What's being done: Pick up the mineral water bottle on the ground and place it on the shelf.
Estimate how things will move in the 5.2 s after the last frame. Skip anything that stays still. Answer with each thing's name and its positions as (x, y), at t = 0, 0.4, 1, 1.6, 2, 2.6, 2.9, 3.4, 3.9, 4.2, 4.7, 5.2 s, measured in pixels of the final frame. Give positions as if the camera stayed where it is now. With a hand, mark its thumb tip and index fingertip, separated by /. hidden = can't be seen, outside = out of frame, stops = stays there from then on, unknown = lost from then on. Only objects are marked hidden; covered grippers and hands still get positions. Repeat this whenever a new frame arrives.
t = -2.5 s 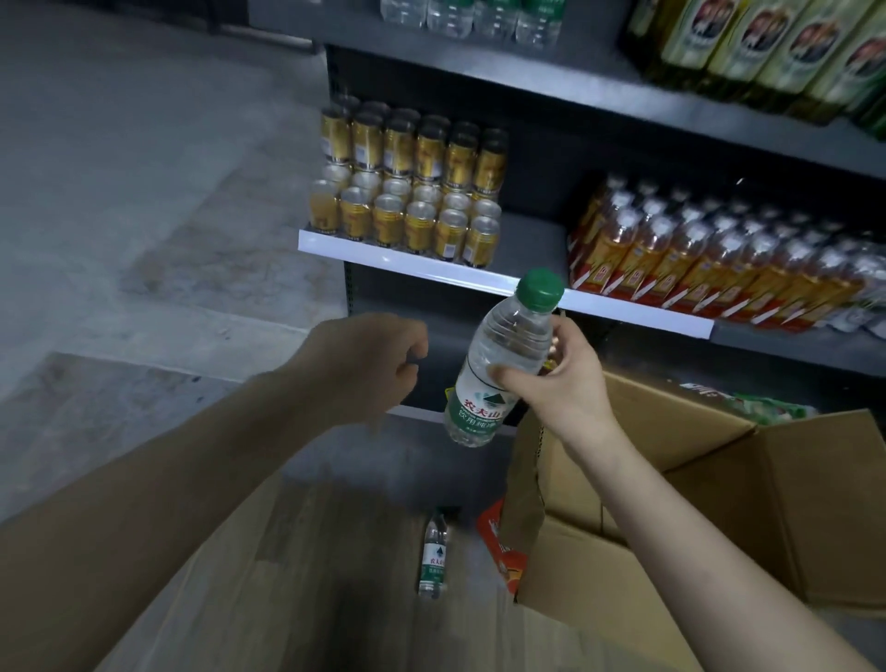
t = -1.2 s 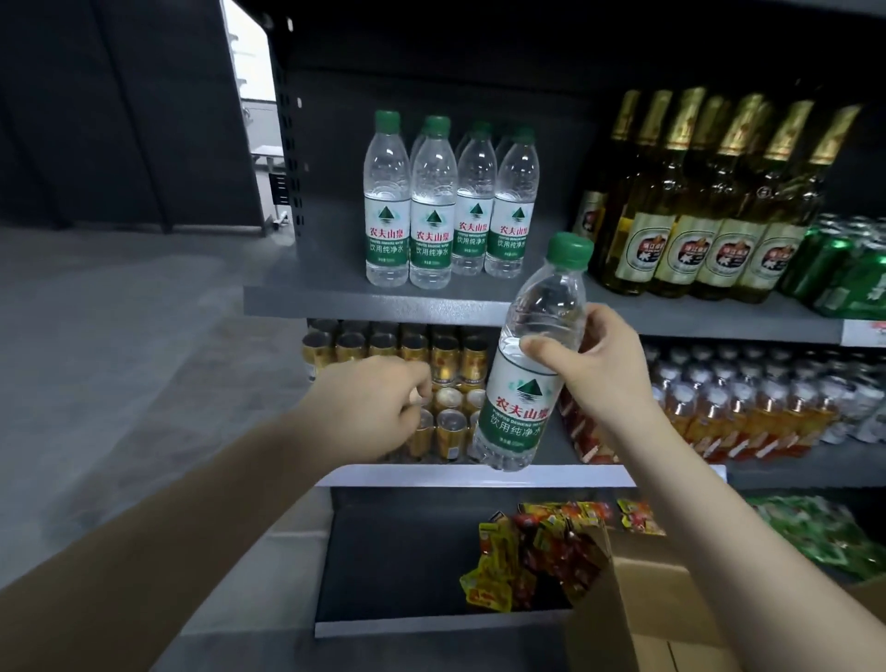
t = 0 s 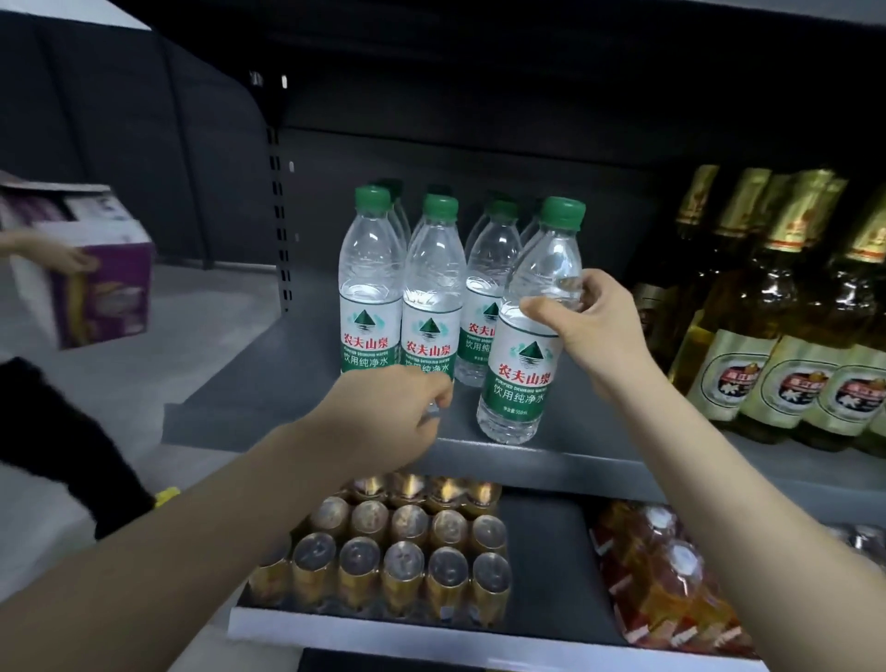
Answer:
green-capped mineral water bottle: (530, 326) (524, 333) (524, 334) (523, 333) (520, 330) (502, 320) (502, 317) (498, 315) stops
left hand: (439, 399)/(453, 392) (442, 381)/(454, 375) (445, 391)/(461, 382) (441, 401)/(455, 391) (445, 403)/(458, 394) (429, 403)/(440, 399) (428, 406)/(441, 398) (431, 427)/(445, 416) (445, 452)/(456, 437) (436, 484)/(447, 473) (384, 638)/(409, 617) outside
right hand: (520, 303)/(548, 284) (509, 313)/(530, 289) (522, 359)/(543, 319) (513, 406)/(538, 366) (509, 404)/(533, 364) (488, 393)/(515, 360) (490, 390)/(516, 358) (491, 388)/(519, 359) (496, 393)/(521, 366) (503, 406)/(530, 379) (510, 498)/(542, 465) outside/(617, 633)

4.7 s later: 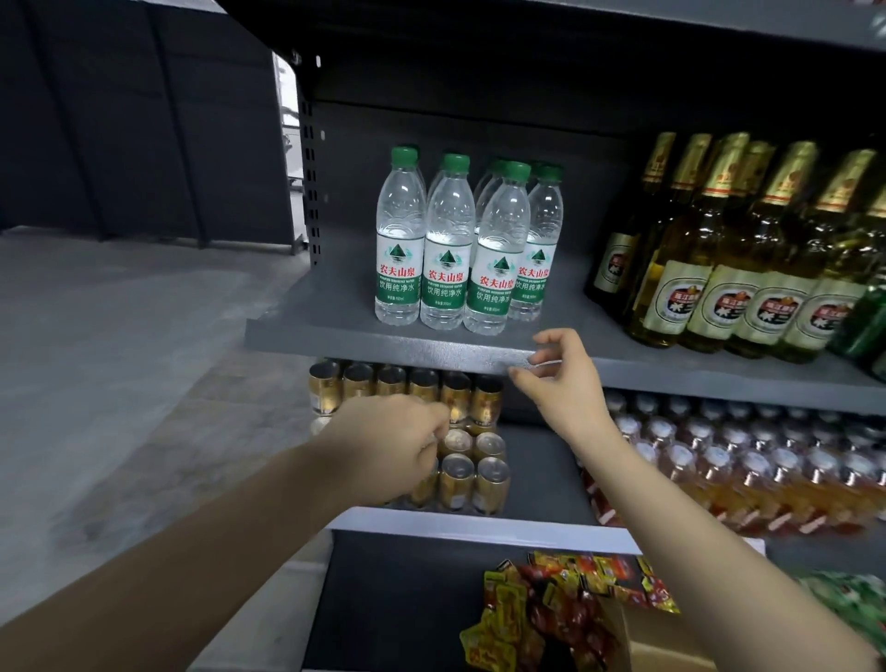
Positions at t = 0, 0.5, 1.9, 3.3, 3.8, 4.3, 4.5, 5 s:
left hand: (436, 424)/(448, 420) (460, 519)/(470, 516) outside outside outside outside outside outside
right hand: (511, 363)/(533, 339) (554, 449)/(579, 421) outside outside outside outside outside outside

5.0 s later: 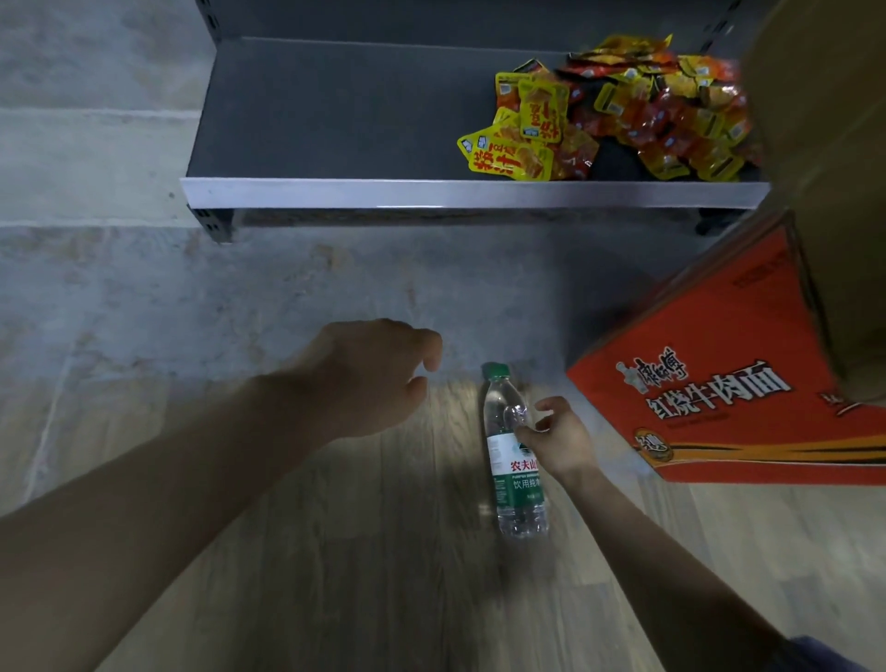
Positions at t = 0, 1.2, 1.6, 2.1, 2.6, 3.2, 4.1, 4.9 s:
green-capped mineral water bottle: (512, 453) (518, 438) (529, 417) (554, 390) hidden hidden hidden hidden
left hand: (437, 352)/(449, 337) (449, 380)/(460, 367) (441, 354)/(460, 337) (334, 167)/(400, 163) unknown
right hand: (516, 427)/(534, 408) (495, 431)/(525, 398) (495, 411)/(529, 368) (503, 377)/(551, 313) (578, 194)/(705, 28) unknown

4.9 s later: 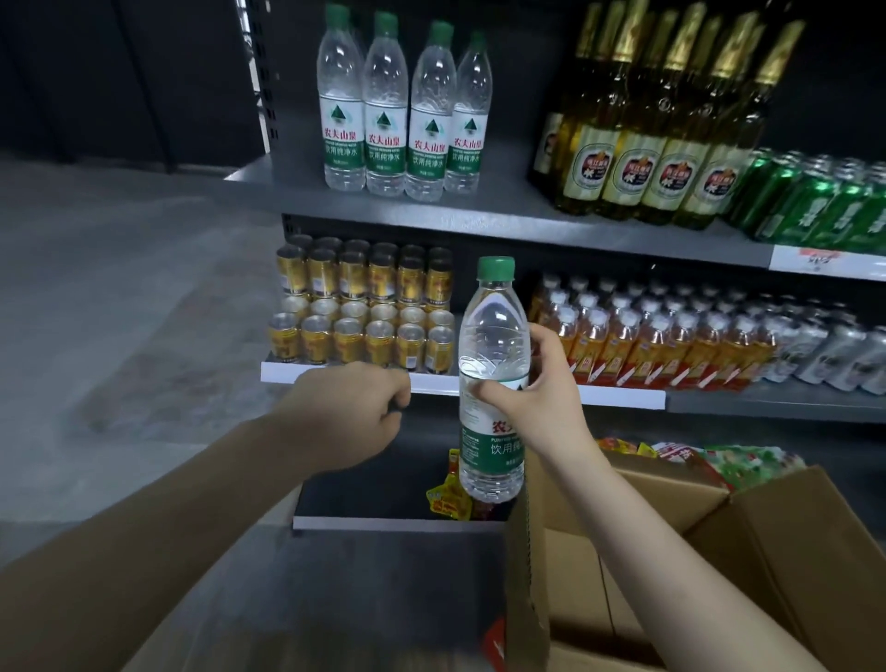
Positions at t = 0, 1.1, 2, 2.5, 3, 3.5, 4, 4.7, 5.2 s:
green-capped mineral water bottle: (493, 384) (478, 169) (494, 101) (484, 120) stops
left hand: (403, 394)/(410, 389) (391, 222)/(402, 228) (426, 166)/(434, 171) (430, 167)/(439, 170) (436, 164)/(447, 167) (463, 126)/(471, 114) (474, 128)/(471, 116) (477, 141)/(472, 115) (476, 143)/(479, 114)
right hand: (468, 382)/(505, 327) (461, 168)/(500, 128) (478, 106)/(510, 67) (469, 129)/(500, 88) (469, 131)/(501, 90) (499, 152)/(499, 115) (504, 138)/(504, 109) (505, 140)/(513, 113) (504, 140)/(514, 112)

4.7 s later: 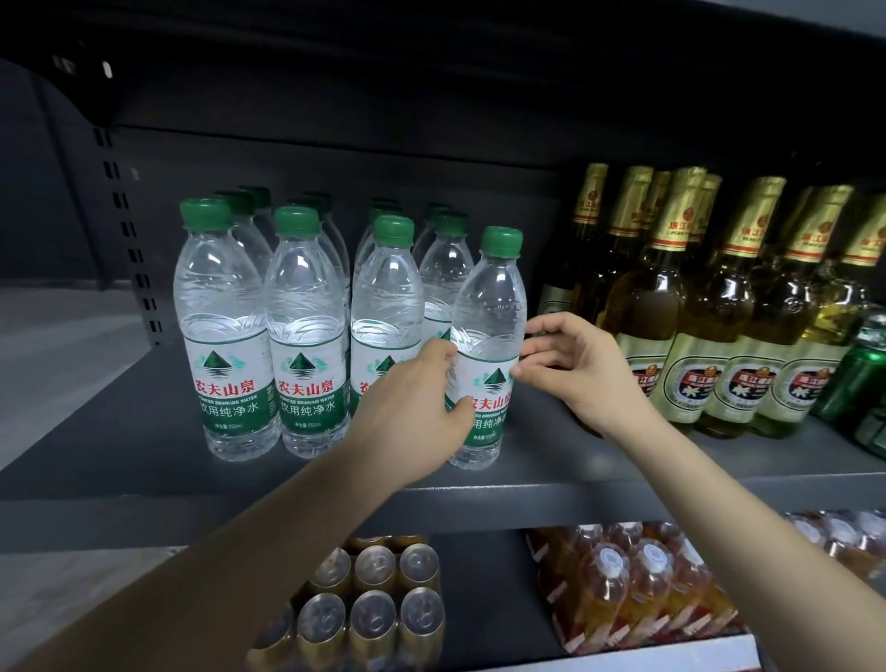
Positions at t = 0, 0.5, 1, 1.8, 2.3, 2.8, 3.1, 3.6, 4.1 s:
green-capped mineral water bottle: (486, 352) (485, 351) (482, 353) (457, 345) stops
left hand: (467, 391)/(453, 338) (466, 399)/(465, 341) (437, 420)/(452, 365) (385, 434)/(410, 390) (387, 440)/(411, 404) (380, 476)/(406, 430) (397, 491)/(417, 452) (364, 609)/(399, 560) outside
right hand: (510, 374)/(519, 335) (509, 374)/(522, 336) (495, 436)/(511, 393) (464, 432)/(483, 394) (459, 431)/(480, 392) (469, 426)/(487, 392) (481, 457)/(492, 419) (502, 538)/(508, 489) outside

